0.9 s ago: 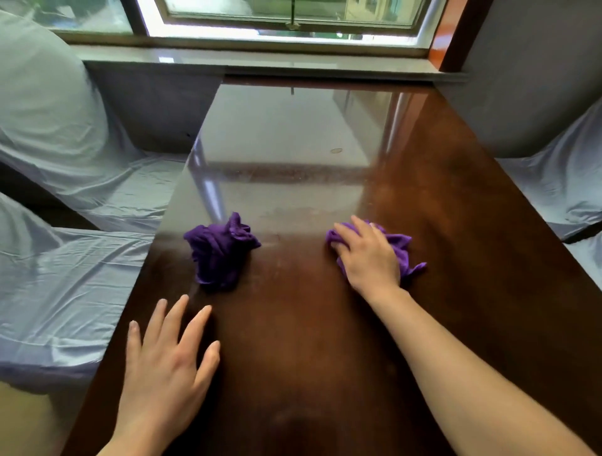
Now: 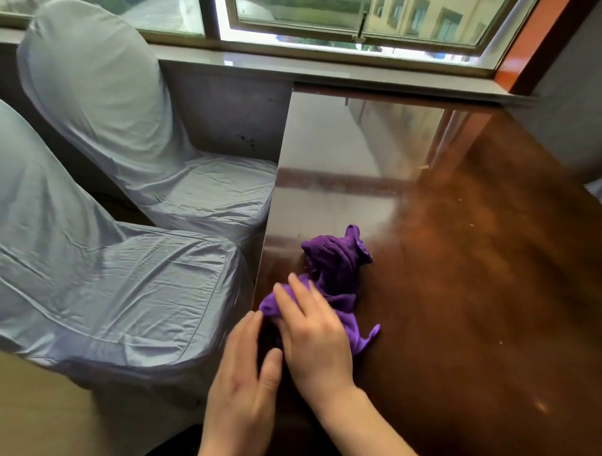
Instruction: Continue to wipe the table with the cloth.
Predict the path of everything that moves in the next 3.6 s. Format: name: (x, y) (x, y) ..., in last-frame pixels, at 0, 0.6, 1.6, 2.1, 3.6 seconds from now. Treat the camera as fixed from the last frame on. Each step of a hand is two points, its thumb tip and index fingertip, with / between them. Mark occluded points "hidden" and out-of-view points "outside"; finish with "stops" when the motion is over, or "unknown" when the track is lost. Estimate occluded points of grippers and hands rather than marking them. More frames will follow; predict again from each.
bright purple cloth: (318, 313) (307, 244) (301, 244) (423, 275) (299, 260)
dark purple crumpled cloth: (336, 261) (357, 237) stops
left hand: (279, 353)/(266, 308) (290, 363)/(275, 330) (306, 353)/(281, 311) (299, 359)/(287, 312) (306, 359)/(284, 307)
right hand: (277, 315)/(281, 287) (284, 227)/(293, 219) (283, 265)/(283, 233) (425, 307)/(417, 276) (299, 268)/(292, 245)

